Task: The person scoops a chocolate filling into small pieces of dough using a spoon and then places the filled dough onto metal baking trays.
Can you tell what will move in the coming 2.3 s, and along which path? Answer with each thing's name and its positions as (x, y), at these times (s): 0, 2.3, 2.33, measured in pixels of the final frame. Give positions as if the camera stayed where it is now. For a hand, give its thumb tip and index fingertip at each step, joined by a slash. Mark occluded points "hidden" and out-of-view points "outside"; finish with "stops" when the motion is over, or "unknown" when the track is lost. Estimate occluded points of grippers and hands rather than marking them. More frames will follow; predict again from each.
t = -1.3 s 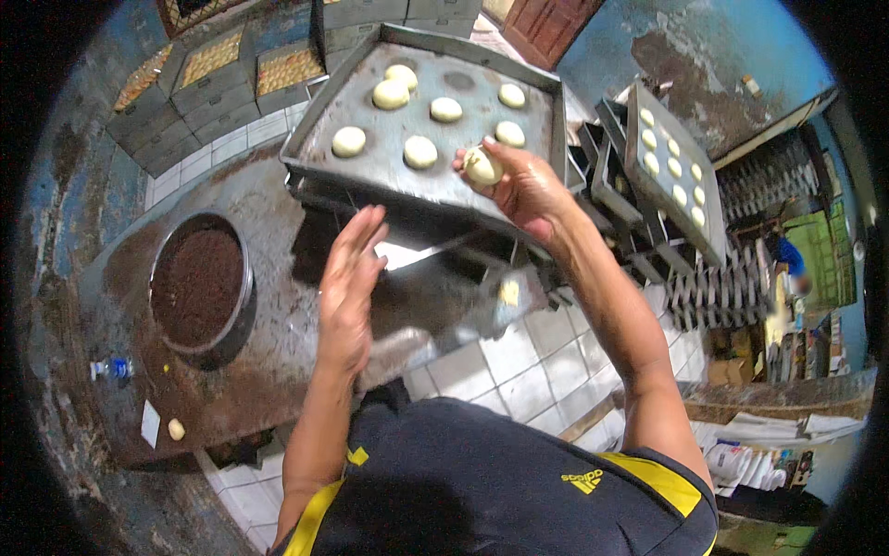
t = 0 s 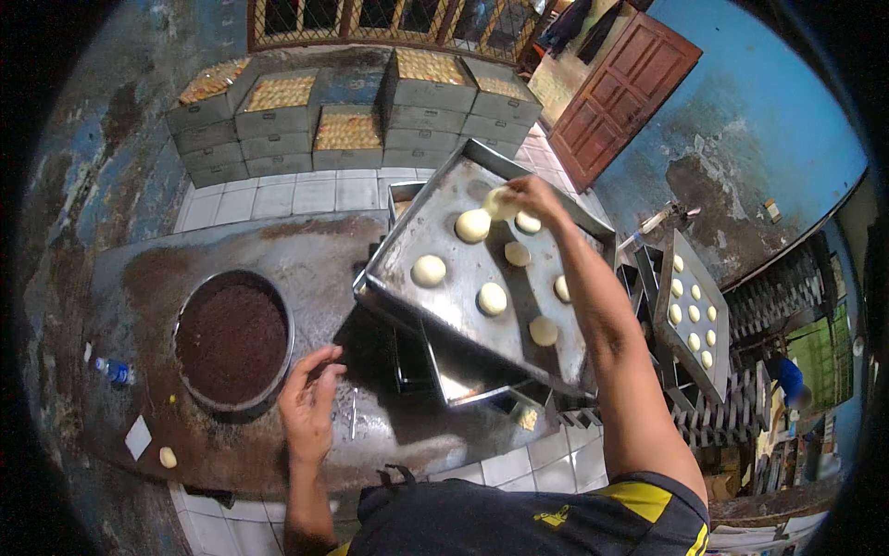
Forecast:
pale dough piece: (497, 203) (195, 436) (197, 433)
left hand: (328, 374)/(327, 351) (219, 438)/(201, 421) (220, 433)/(201, 417)
right hand: (498, 195)/(502, 194) (259, 386)/(267, 387) (256, 383)/(262, 386)

